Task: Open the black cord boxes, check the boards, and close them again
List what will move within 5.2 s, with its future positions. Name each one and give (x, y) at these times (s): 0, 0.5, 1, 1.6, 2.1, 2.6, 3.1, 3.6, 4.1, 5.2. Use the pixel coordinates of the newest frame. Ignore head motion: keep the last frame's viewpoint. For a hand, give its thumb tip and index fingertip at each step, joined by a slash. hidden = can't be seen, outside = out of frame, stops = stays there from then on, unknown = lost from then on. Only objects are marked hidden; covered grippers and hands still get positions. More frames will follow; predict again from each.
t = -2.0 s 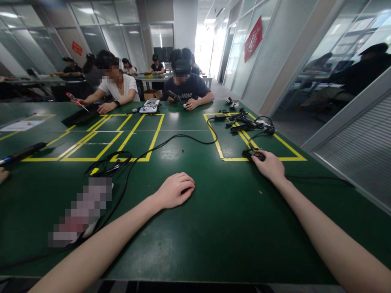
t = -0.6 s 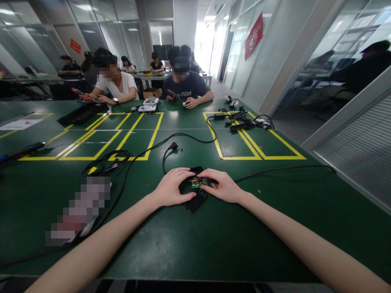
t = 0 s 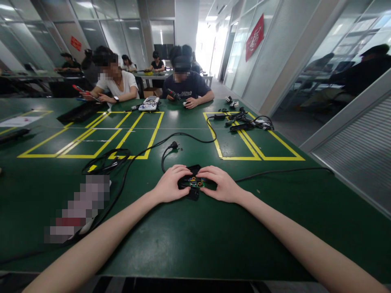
black power cord with inline circuit board: (195, 182) (194, 181) (193, 178) (192, 178) (192, 179) (192, 178) (193, 177) (192, 175) (193, 174) (194, 185)
black plastic cord box base: (192, 194) (192, 191) (192, 191) (192, 191) (192, 190) (193, 189) stops
left hand: (188, 188)/(194, 177) (188, 187)/(193, 178) (191, 184)/(192, 174) (173, 182)/(183, 169) (183, 188)/(185, 172) (182, 179)/(186, 170) (181, 176)/(182, 178) (181, 175)/(182, 177) (180, 172)/(182, 174) (178, 184)/(181, 183)
right hand: (202, 187)/(196, 179) (207, 181)/(208, 182) (205, 179)/(205, 180) (206, 181)/(206, 181) (202, 189)/(199, 175) (202, 187)/(198, 173) (202, 190)/(203, 178) (201, 192)/(202, 187) (208, 173)/(207, 176) (209, 182)/(211, 184)

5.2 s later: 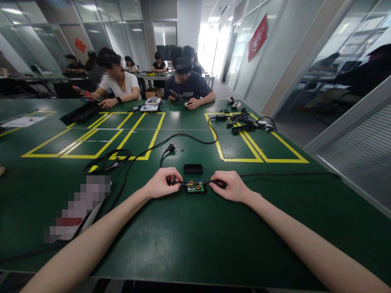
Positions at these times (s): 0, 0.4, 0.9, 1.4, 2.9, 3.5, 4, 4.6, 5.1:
left hand: (178, 185)/(181, 184) (180, 184)/(182, 185) (182, 184)/(183, 187) (183, 182)/(184, 185) (190, 190)/(190, 178) (191, 190)/(187, 180) (190, 190)/(183, 177) stops
right hand: (210, 183)/(212, 186) (208, 182)/(202, 180) (205, 187)/(203, 181) (206, 186)/(203, 183) (204, 177)/(199, 166) (205, 176)/(201, 169) (205, 176)/(202, 170) stops

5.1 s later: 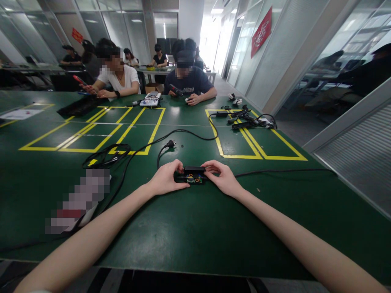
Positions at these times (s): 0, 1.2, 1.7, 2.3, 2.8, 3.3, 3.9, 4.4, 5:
black plastic cord box lid: (194, 170) (195, 174) (195, 178) (196, 180) (195, 181) (196, 181) (196, 180) (193, 178) (196, 180)
left hand: (187, 186)/(181, 172) (189, 181)/(191, 171) (189, 184)/(191, 178) (192, 189)/(191, 183) (195, 190)/(193, 182) (196, 189)/(194, 179) (195, 187)/(193, 178) (196, 184)/(189, 182) (197, 187)/(190, 180)
right hand: (204, 173)/(201, 168) (200, 184)/(194, 173) (197, 188)/(192, 177) (197, 188)/(194, 180) (196, 189)/(194, 181) (196, 190)/(193, 178) (197, 187)/(194, 177) (200, 185)/(194, 181) (199, 185)/(195, 178)

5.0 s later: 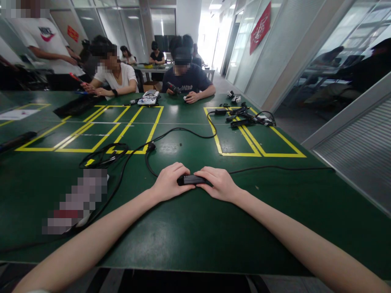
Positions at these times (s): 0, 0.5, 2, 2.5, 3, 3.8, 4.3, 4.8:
black power cord with inline circuit board: (194, 180) (194, 177) (269, 147) (270, 147) (271, 148) (268, 150) (277, 148) (267, 150)
black plastic cord box lid: (194, 178) (194, 176) (269, 145) (270, 146) (270, 146) (277, 148) (286, 149) hidden
black plastic cord box base: (194, 182) (194, 181) (268, 150) (269, 150) (269, 150) (266, 154) (265, 150) (254, 152)
left hand: (195, 185)/(188, 179) (194, 182)/(192, 176) (191, 183)/(196, 182) (192, 183)/(196, 182) (192, 183)/(196, 180) (193, 183)/(195, 182) stops
right hand: (197, 184)/(193, 176) (196, 184)/(193, 175) (266, 148)/(269, 145) unknown

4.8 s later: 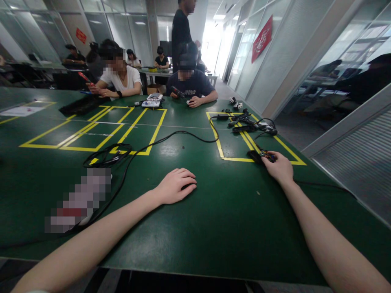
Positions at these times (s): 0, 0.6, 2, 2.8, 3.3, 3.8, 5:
black power cord with inline circuit board: (268, 156) (200, 187) (197, 184) (196, 182) (196, 179) (196, 178) (196, 175)
black plastic cord box base: (255, 157) (198, 200) (197, 198) (199, 193) (199, 191) (199, 189) (198, 186)
left hand: (196, 186)/(196, 187) (196, 187)/(199, 180) (195, 188)/(199, 180) (190, 179)/(193, 181) (189, 176)/(194, 176) (188, 175)/(191, 174) (187, 172)/(189, 173)
right hand: (262, 157)/(265, 154) (200, 192)/(192, 184) (199, 188)/(192, 179) (200, 185)/(197, 180) (202, 181)/(196, 175) (201, 194)/(197, 176) (209, 175)/(203, 175)

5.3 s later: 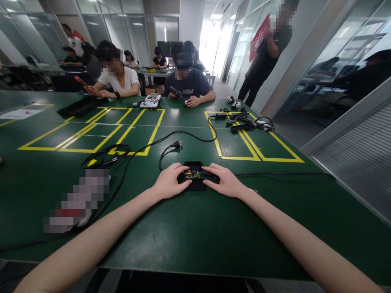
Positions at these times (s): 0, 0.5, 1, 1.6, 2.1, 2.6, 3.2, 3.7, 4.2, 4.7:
left hand: (190, 181)/(190, 171) (189, 178)/(189, 171) (188, 176)/(189, 168) (182, 172)/(185, 172) (183, 181)/(185, 182) (184, 182)/(187, 183) (186, 178)/(189, 178) (187, 177)/(187, 180) (186, 178)/(185, 182) (190, 181)/(186, 183)
right hand: (203, 180)/(198, 170) (202, 180)/(198, 170) (202, 178)/(199, 169) (208, 172)/(202, 170) (206, 181)/(205, 181) (207, 182)/(205, 183) (207, 182)/(205, 180) (204, 180)/(203, 178) stops

